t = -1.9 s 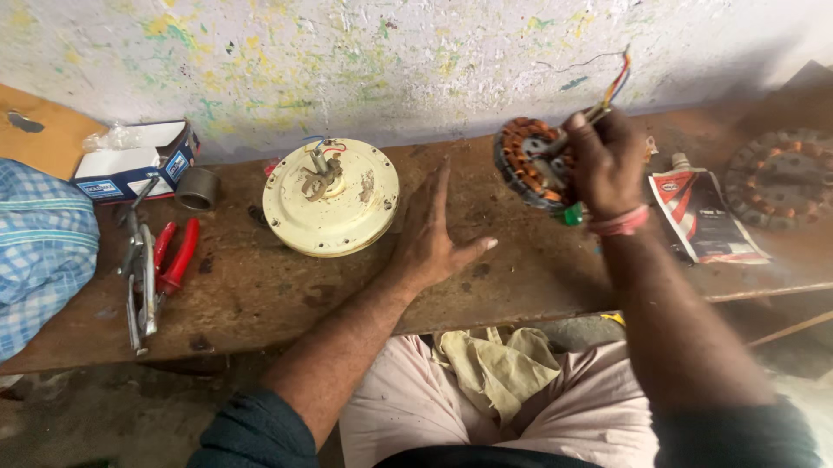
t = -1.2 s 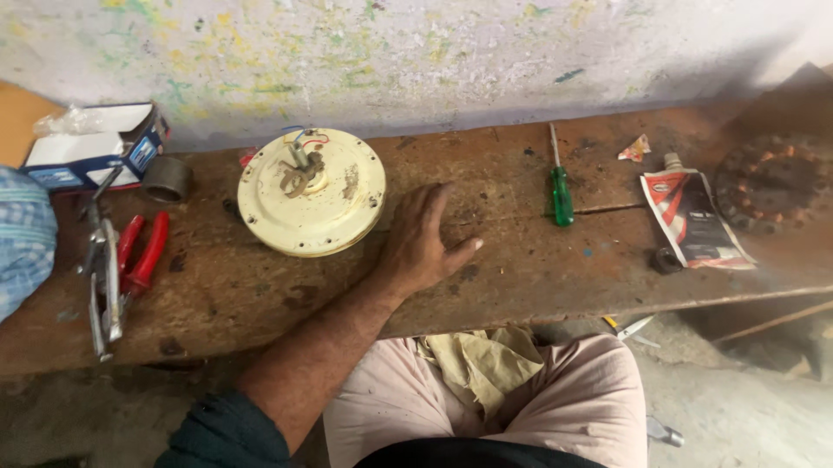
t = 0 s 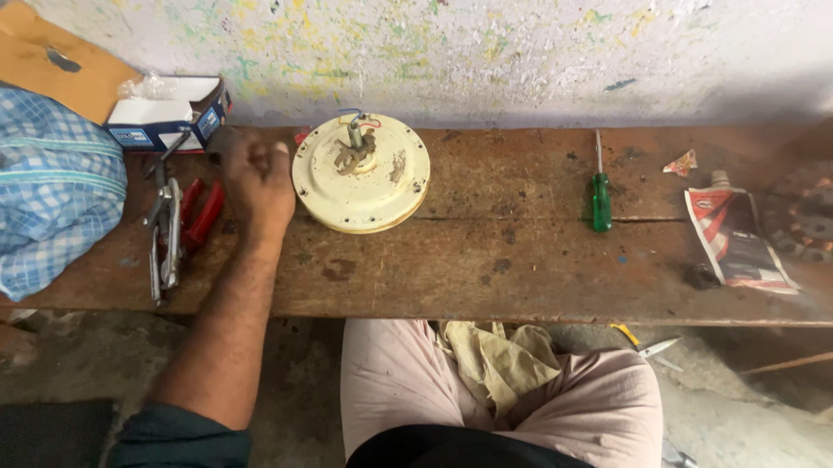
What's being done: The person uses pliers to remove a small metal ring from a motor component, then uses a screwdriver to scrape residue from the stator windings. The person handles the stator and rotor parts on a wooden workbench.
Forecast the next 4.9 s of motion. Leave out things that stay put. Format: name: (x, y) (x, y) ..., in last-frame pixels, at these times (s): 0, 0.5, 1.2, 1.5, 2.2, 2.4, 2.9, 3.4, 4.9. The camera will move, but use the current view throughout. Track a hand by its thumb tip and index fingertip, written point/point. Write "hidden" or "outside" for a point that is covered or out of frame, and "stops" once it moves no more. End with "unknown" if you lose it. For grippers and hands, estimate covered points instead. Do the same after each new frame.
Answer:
cream round fan motor housing: (361, 173) (364, 174) (495, 194) (506, 199) (517, 206) stops
red-handled cutting pliers: (193, 230) (193, 230) (193, 230) (193, 230) (193, 230) (193, 230) (193, 230) (209, 194) (714, 196)
small dark metal spring ring: hidden hidden hidden hidden hidden (398, 182) hidden hidden (415, 181)
steel two-jaw bearing puller: (165, 217) (165, 217) (165, 217) (165, 217) (165, 217) (165, 217) (165, 217) (145, 231) (153, 237)
green-handled screwdriver: (601, 191) (601, 191) (552, 166) (594, 182) stops
left hand: (280, 147)/(263, 133) (317, 159)/(309, 156) (465, 199)/(449, 171) (390, 173)/(392, 150) (302, 167)/(296, 157) (402, 179)/(397, 176) (286, 155)/(286, 148) (217, 204)/(208, 205) (415, 176)/(428, 171)
right hand: (749, 195)/(754, 172) (425, 153)/(428, 168) (540, 187)/(542, 192) (553, 195)/(557, 200) (567, 200)/(575, 202) (587, 192)/(594, 191) (609, 209)/(610, 201) (601, 215)/(601, 210) (692, 174)/(672, 168)

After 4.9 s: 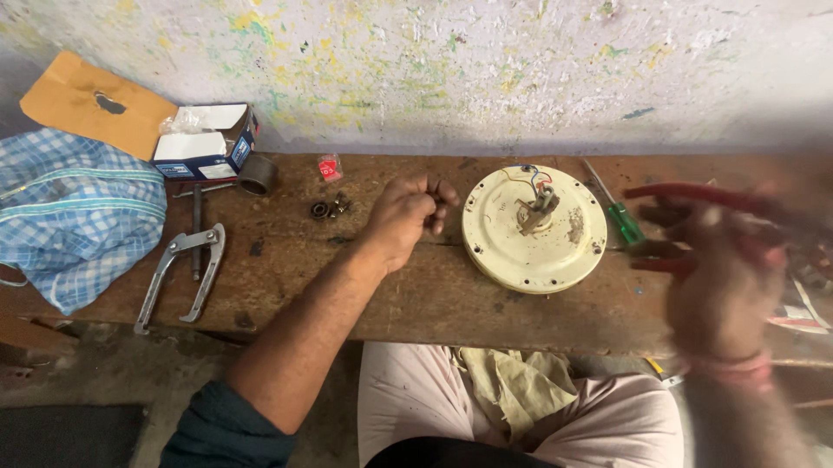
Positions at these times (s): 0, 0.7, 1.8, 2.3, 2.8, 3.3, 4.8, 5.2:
red-handled cutting pliers: (729, 224) (639, 108) (597, 127) (593, 128) (594, 131) (590, 134) (586, 150) (582, 157)
small dark metal spring ring: (439, 203) (537, 120) (538, 115) (543, 116) (544, 114) (541, 114) (546, 126) (538, 138)
left hand: (439, 198)/(451, 194) (526, 123)/(546, 107) (538, 130)/(540, 106) (537, 127)/(546, 106) (538, 124)/(540, 107) (540, 128)/(545, 104) (545, 126)/(552, 118) (539, 121)/(532, 153)
right hand: (711, 200)/(692, 194) (622, 144)/(622, 118) (603, 164)/(607, 134) (603, 170)/(603, 133) (603, 175)/(602, 135) (597, 176)/(594, 137) (594, 177)/(582, 150) (593, 192)/(588, 162)

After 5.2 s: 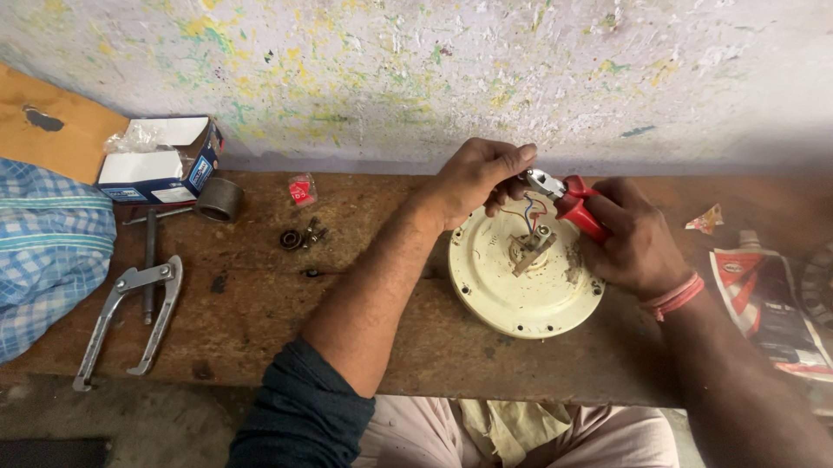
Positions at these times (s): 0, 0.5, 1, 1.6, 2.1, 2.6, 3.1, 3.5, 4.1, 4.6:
left hand: (526, 155)/(518, 188) (531, 153)/(513, 195) (526, 140)/(511, 189) (534, 149)/(524, 189) (539, 151)/(527, 201) (536, 147)/(518, 191) (538, 148)/(515, 191) (535, 152)/(527, 175) (536, 176)/(538, 159) (528, 167)/(530, 148)
right hand: (584, 234)/(579, 202) (580, 236)/(576, 205) (572, 226)/(570, 196) (573, 226)/(576, 191) (589, 213)/(583, 193) (570, 227)/(572, 197) (575, 229)/(579, 207) (567, 229)/(577, 198) (582, 221)/(587, 196) (583, 218)/(583, 197)

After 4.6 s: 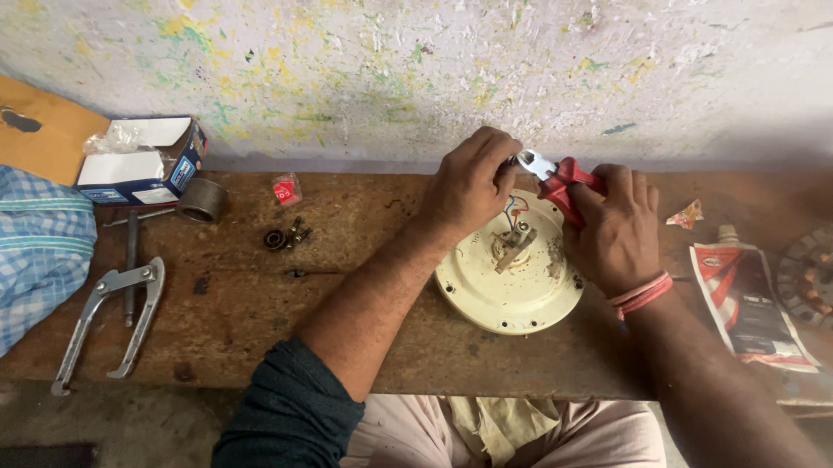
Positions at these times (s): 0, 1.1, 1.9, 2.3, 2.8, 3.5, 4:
red-handled cutting pliers: (564, 183) (573, 183) (565, 187) (568, 183) (569, 182) (578, 180) (590, 174)
left hand: (518, 164)/(519, 145) (533, 171)/(522, 160) (524, 169)/(519, 163) (537, 165)/(508, 168) (535, 155)/(515, 165) (534, 163)/(524, 158) (536, 171)/(527, 160)
right hand: (572, 215)/(572, 194) (570, 200)/(600, 181) (559, 216)/(585, 179) (566, 209)/(593, 180) (568, 203)/(592, 181) (575, 200)/(602, 179) (623, 192)/(626, 167)

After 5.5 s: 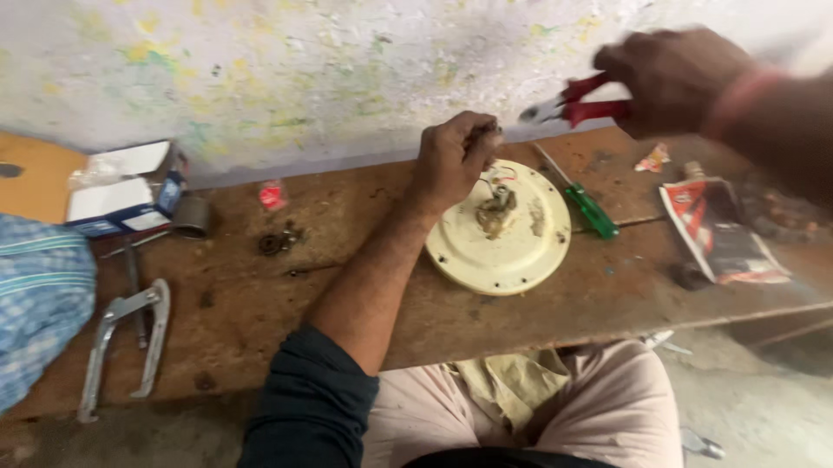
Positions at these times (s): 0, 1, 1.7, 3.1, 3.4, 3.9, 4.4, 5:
red-handled cutting pliers: (577, 103) (560, 144) (556, 146) (555, 158) (548, 157) (541, 155) (539, 150) (553, 136)
small dark metal spring ring: (496, 131) (497, 134) (501, 132) (505, 138) (498, 135) (495, 129) (485, 133) (494, 150)
left hand: (498, 138)/(494, 129) (493, 141)/(492, 137) (502, 143)/(495, 134) (515, 150)/(503, 144) (511, 143)/(502, 138) (488, 124)/(502, 142) (482, 122)/(481, 149) (497, 144)/(493, 156)
right hand: (610, 115)/(606, 76) (582, 174)/(580, 146) (569, 177)/(570, 144) (555, 182)/(578, 156) (547, 186)/(576, 158) (541, 178)/(567, 153) (546, 182)/(560, 137) (574, 141)/(576, 101)

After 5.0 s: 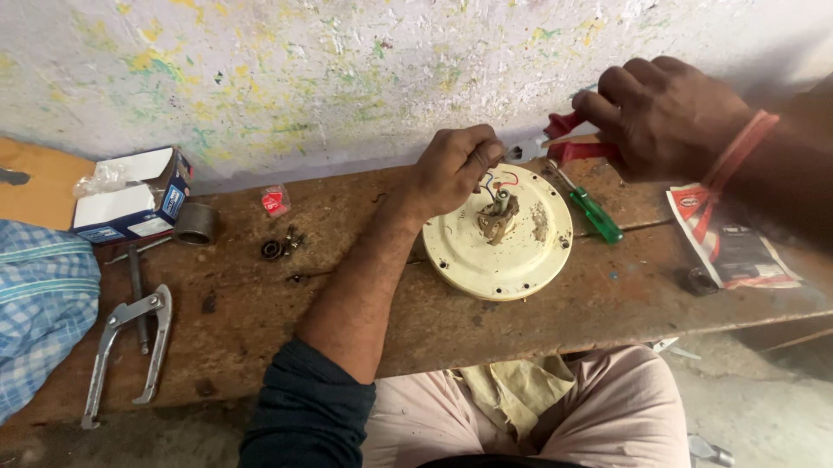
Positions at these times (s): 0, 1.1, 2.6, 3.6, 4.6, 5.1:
red-handled cutting pliers: (560, 139) (540, 152) (537, 187) (549, 163) (570, 172) (588, 169)
small dark metal spring ring: (500, 153) (494, 148) hidden (497, 153) (514, 153) (521, 149)
left hand: (502, 148)/(499, 160) (483, 123)/(487, 155) (492, 124)/(492, 152) (498, 129)/(492, 161) (512, 139)/(514, 150) (520, 158)/(526, 143)
right hand: (581, 144)/(584, 103) (558, 167)/(575, 130) (548, 211)/(560, 182) (564, 187)/(580, 148) (567, 192)/(610, 157) (598, 188)/(629, 177)

